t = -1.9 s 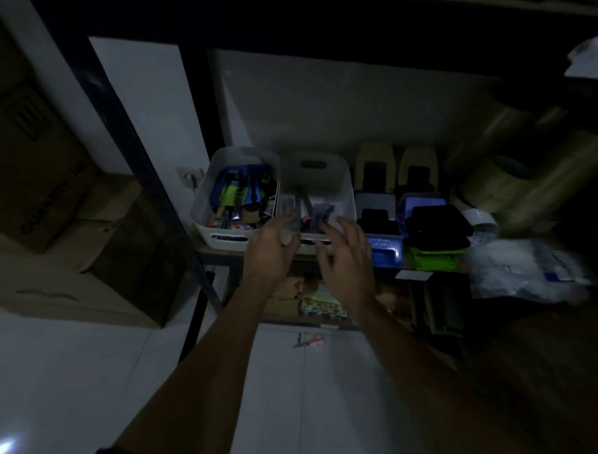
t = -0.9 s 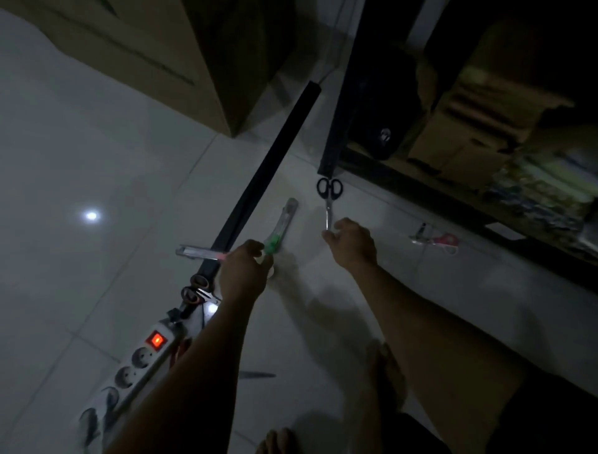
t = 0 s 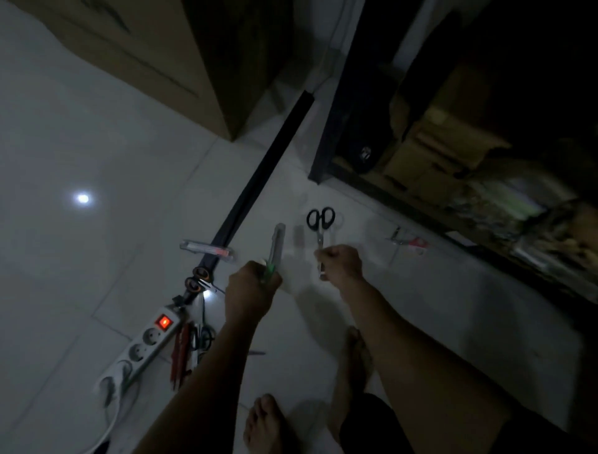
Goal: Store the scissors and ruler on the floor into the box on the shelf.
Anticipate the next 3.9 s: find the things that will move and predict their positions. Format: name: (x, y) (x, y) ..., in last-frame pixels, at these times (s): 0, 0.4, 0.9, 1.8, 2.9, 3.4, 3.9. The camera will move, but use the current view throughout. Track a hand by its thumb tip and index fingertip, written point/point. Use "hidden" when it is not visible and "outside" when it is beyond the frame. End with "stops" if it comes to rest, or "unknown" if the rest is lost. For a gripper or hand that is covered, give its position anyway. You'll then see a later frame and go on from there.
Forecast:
black-handled scissors: (320, 234) (490, 213) hidden hidden hidden hidden hidden
clear cutter with green end: (275, 251) (392, 220) hidden hidden outside stops
left hand: (279, 273)/(268, 275) (410, 281)/(380, 267) unknown
right hand: (314, 253)/(317, 259) (442, 272)/(454, 296) unknown

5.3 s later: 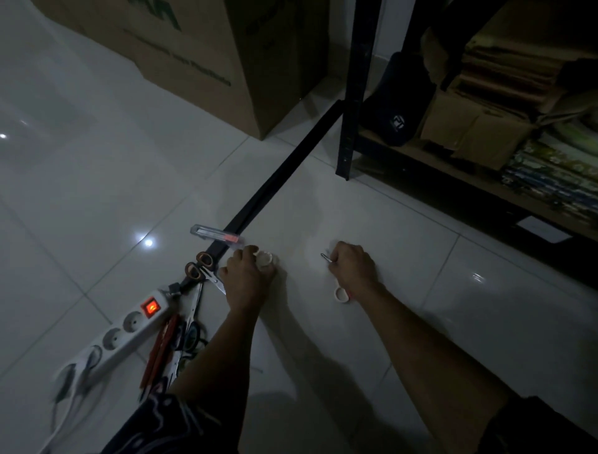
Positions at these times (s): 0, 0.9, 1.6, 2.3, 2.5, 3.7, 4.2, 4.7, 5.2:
small pink and white scissors: (338, 286) (325, 283) (327, 272) hidden hidden hidden hidden hidden hidden
clear cutter with pink end: (216, 234) (209, 226) (228, 227) hidden hidden hidden hidden hidden hidden
small white tape roll: (264, 259) (249, 246) (259, 235) hidden hidden hidden outside stops
left hand: (272, 260)/(256, 249) (253, 243)/(238, 240) (261, 233)/(256, 235) unknown
right hand: (333, 262)/(336, 257) (312, 260)/(314, 258) (313, 255)/(314, 254) unknown

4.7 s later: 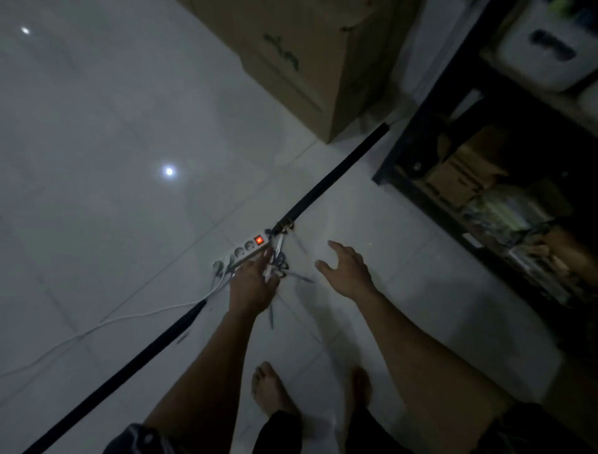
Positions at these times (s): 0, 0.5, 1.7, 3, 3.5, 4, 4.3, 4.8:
black and pink scissors: hidden (261, 284) (301, 269) outside outside outside outside outside
black and yellow-green scissors: (290, 273) (290, 273) (342, 261) outside outside outside stops
large black and orange-red scissors: (271, 301) (271, 301) (284, 312) outside outside outside outside outside
left hand: (279, 272)/(271, 258) (266, 291)/(255, 285) (306, 283)/(293, 274) outside outside outside outside outside
right hand: (317, 260)/(331, 242) (285, 283)/(291, 271) (346, 255)/(352, 246) outside outside outside outside outside

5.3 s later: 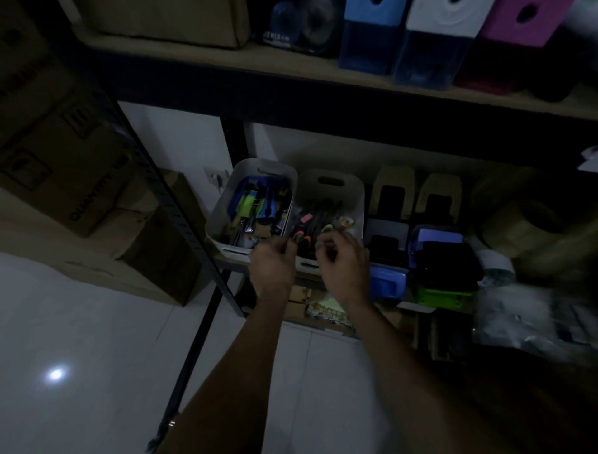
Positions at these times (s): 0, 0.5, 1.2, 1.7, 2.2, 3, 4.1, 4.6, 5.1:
red utility cutter: hidden hidden outside outside outside (166, 445) (180, 431) (178, 426) (194, 412)
black and blue scissors: hidden hidden outside (186, 451) (198, 445) (207, 427) (214, 421) (220, 412) (241, 399)
small orange-handled scissors: (169, 433) (169, 433) (169, 433) (169, 433) (169, 433) (169, 433) hidden hidden (196, 434)
left hand: (289, 240)/(291, 247) (180, 436)/(176, 422) outside outside outside (171, 450)/(163, 450) (181, 438)/(183, 441) (183, 435)/(180, 435) (199, 421)/(194, 421)
right hand: (320, 246)/(317, 246) (214, 424)/(227, 393) outside/(181, 452) outside/(192, 450) (200, 449)/(207, 450) (204, 437)/(208, 427) (198, 428)/(224, 417) (203, 434)/(227, 414) (222, 412)/(240, 404)

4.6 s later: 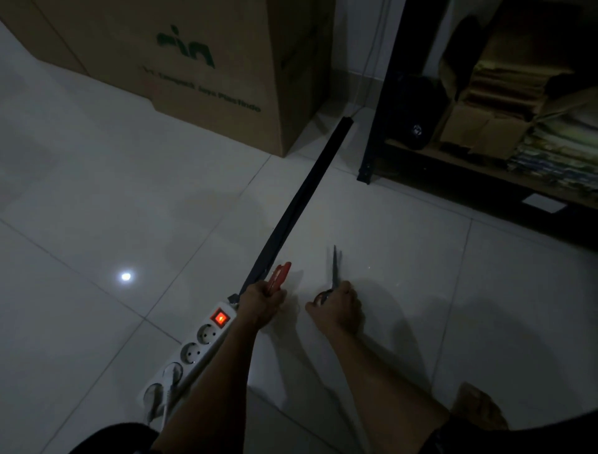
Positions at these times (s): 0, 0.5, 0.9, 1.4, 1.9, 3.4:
red utility cutter: (278, 277) (331, 231) outside outside outside outside
black and blue scissors: (334, 281) (410, 236) outside hidden outside hidden
small orange-handled scissors: hidden (331, 266) outside outside outside outside
left hand: (284, 291)/(276, 292) (338, 248)/(325, 250) outside outside outside outside
right hand: (306, 303)/(340, 289) (372, 250)/(400, 250) outside unknown

